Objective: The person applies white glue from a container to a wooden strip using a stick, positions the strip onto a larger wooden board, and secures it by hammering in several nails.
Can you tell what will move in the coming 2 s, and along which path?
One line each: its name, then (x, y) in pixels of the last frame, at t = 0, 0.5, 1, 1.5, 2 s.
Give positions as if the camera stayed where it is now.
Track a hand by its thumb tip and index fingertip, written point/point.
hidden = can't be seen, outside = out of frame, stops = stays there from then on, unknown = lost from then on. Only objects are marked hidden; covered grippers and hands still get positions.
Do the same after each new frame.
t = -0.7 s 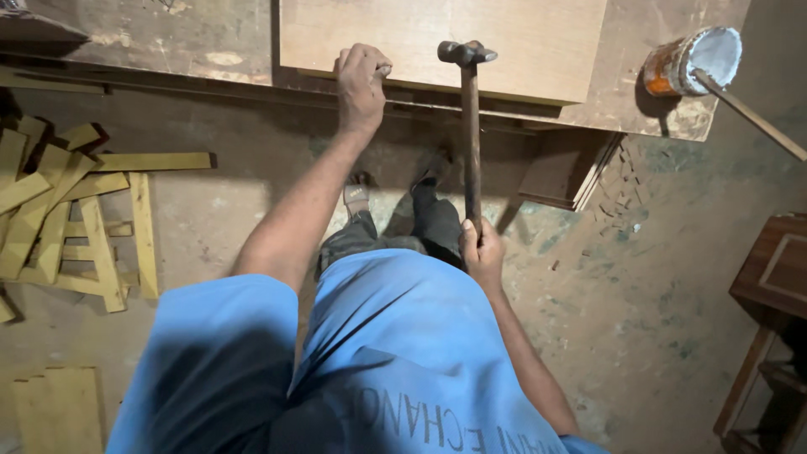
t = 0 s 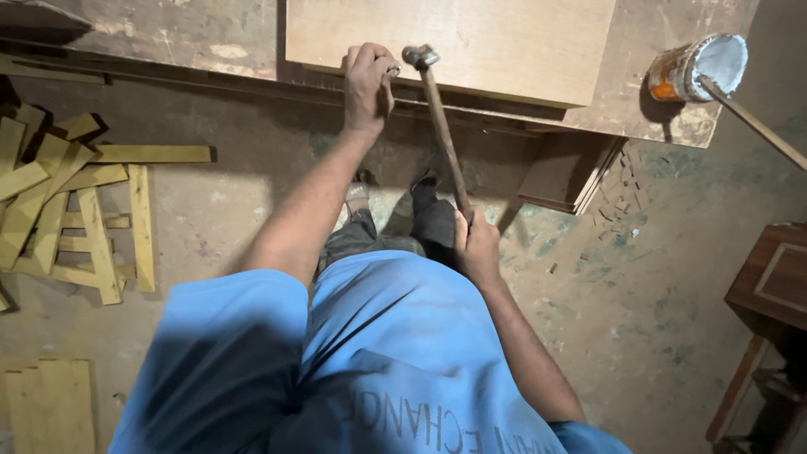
wooden-handled hammer: (441, 124) (439, 121) (463, 110) (517, 223) (519, 124)
left hand: (396, 66)/(394, 69) (389, 73)/(394, 74) (374, 62)/(376, 24) (370, 60)/(368, 20) (374, 59)/(373, 29)
right hand: (457, 208)/(463, 211) (461, 211)/(471, 219) (473, 214)/(475, 216) (473, 238)/(473, 238) (509, 205)/(507, 210)

